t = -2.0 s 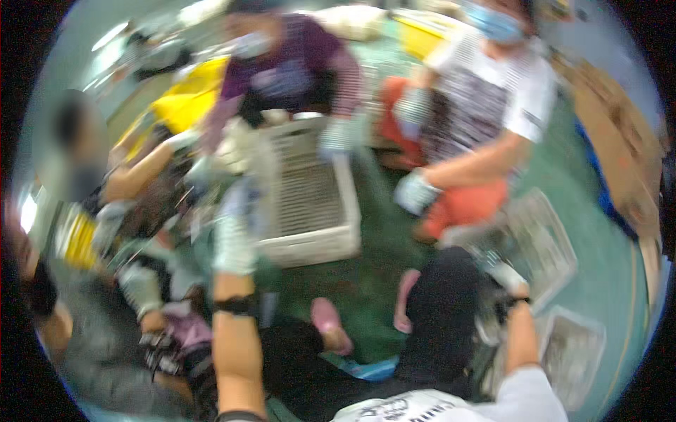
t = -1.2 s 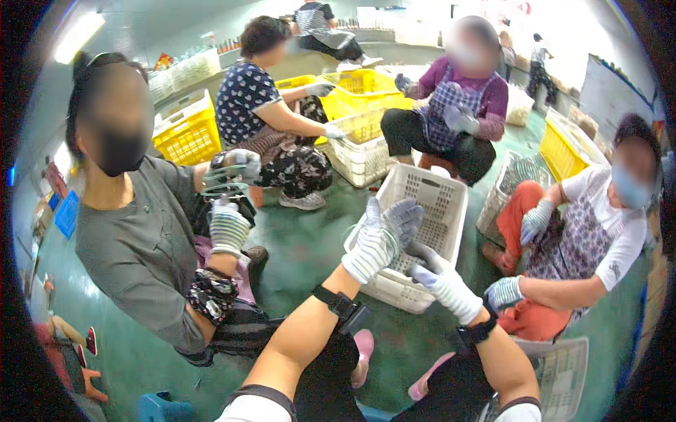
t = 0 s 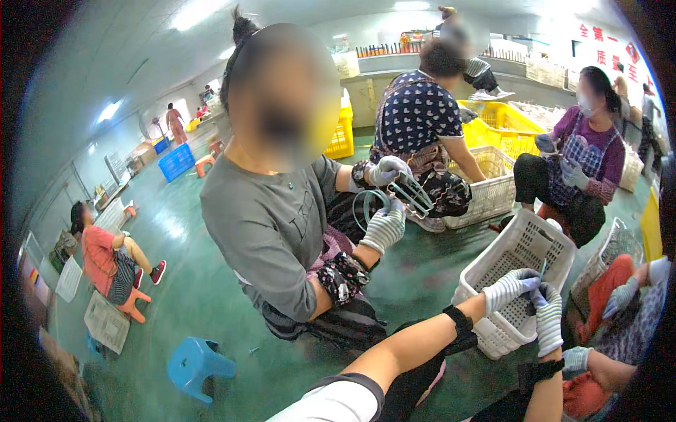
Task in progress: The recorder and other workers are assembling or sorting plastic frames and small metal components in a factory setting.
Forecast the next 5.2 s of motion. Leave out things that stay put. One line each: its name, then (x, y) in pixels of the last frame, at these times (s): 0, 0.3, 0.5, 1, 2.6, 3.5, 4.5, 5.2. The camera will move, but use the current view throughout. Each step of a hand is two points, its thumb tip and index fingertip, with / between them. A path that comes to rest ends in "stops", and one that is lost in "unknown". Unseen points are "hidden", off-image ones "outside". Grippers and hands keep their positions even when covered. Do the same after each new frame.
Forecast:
teal wire ring: (543, 270) (538, 263) (541, 261) (527, 252) (486, 218) (456, 176) (452, 197) (457, 200)
left hand: (540, 280)/(543, 279) (537, 278)/(538, 275) (535, 269)/(535, 266) (513, 253)/(515, 253) (479, 231)/(481, 230) (450, 200)/(455, 196) (442, 202)/(446, 197) (435, 200)/(446, 198)
right hand: (535, 288)/(532, 288) (531, 292)/(528, 288) (538, 289)/(535, 283) (548, 288)/(558, 269) (600, 281)/(595, 279) unknown

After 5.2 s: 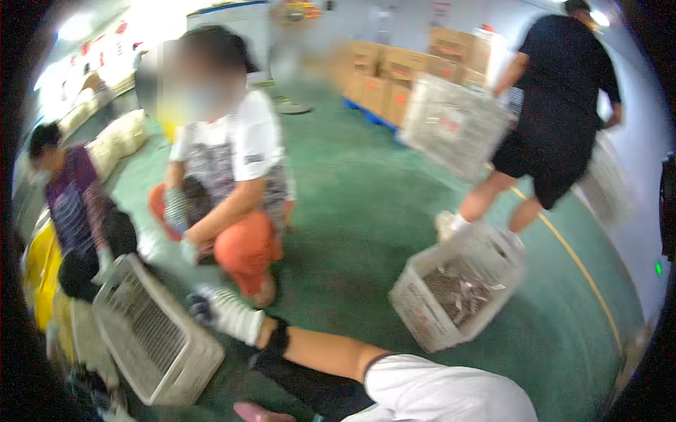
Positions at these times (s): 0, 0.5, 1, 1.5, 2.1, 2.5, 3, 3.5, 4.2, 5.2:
teal wire ring: (88, 382) (87, 382) (86, 383) (91, 374) (97, 373) (93, 366) (95, 366) (99, 364) (99, 365) hidden
right hand: (197, 287)/(194, 295) (215, 276)/(212, 280) (214, 271)/(208, 273) (220, 268)/(210, 271) (222, 265)/(211, 267) (223, 264)/(213, 266) (225, 261)/(213, 265) (224, 262)/(211, 266) (225, 262)/(212, 265) (210, 274)/(204, 276)

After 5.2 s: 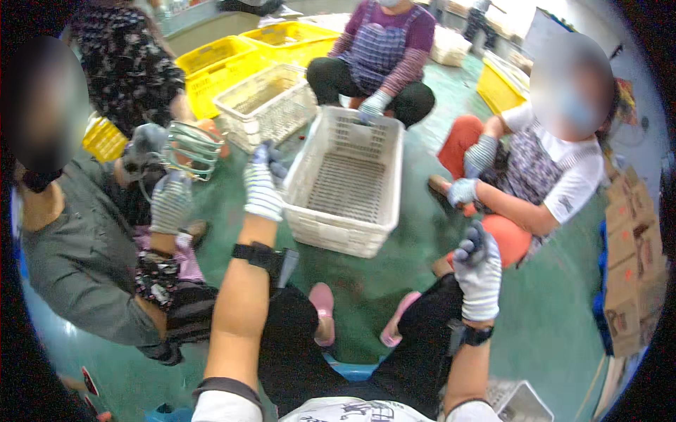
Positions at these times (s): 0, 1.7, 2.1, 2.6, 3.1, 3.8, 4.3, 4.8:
teal wire ring: hidden (379, 137) (360, 145) (359, 145) (359, 138) (319, 137) hidden hidden
left hand: (262, 143)/(269, 143) (370, 141)/(374, 139) (344, 153)/(350, 152) (341, 161)/(344, 158) (344, 155)/(347, 151) (316, 148)/(316, 143) (291, 154)/(291, 151) (264, 163)/(265, 158)
right hand: (489, 231)/(479, 224) (429, 160)/(410, 156) (394, 168)/(386, 167) (389, 164)/(383, 164) (386, 158)/(376, 164) (381, 164)/(374, 169) (378, 175)/(371, 180) (360, 186)/(352, 191)

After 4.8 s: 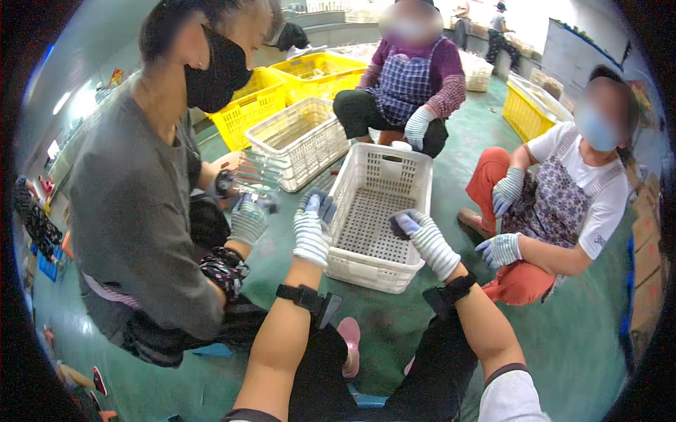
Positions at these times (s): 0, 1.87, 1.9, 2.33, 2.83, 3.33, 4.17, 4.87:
left hand: (316, 195)/(315, 190) (401, 103)/(457, 134) (405, 97)/(460, 127) (382, 203)/(379, 204) (632, 190)/(617, 197) unknown
right hand: (399, 215)/(391, 219) (417, 241)/(406, 252) (413, 242)/(403, 253) (463, 245)/(454, 260) unknown

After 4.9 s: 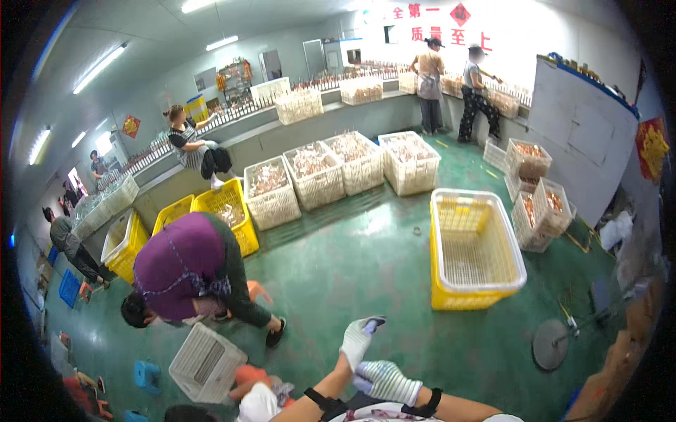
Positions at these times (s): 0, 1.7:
left hand: (373, 325)/(379, 323) (210, 137)/(204, 139)
right hand: (355, 380)/(360, 377) (355, 191)/(356, 195)

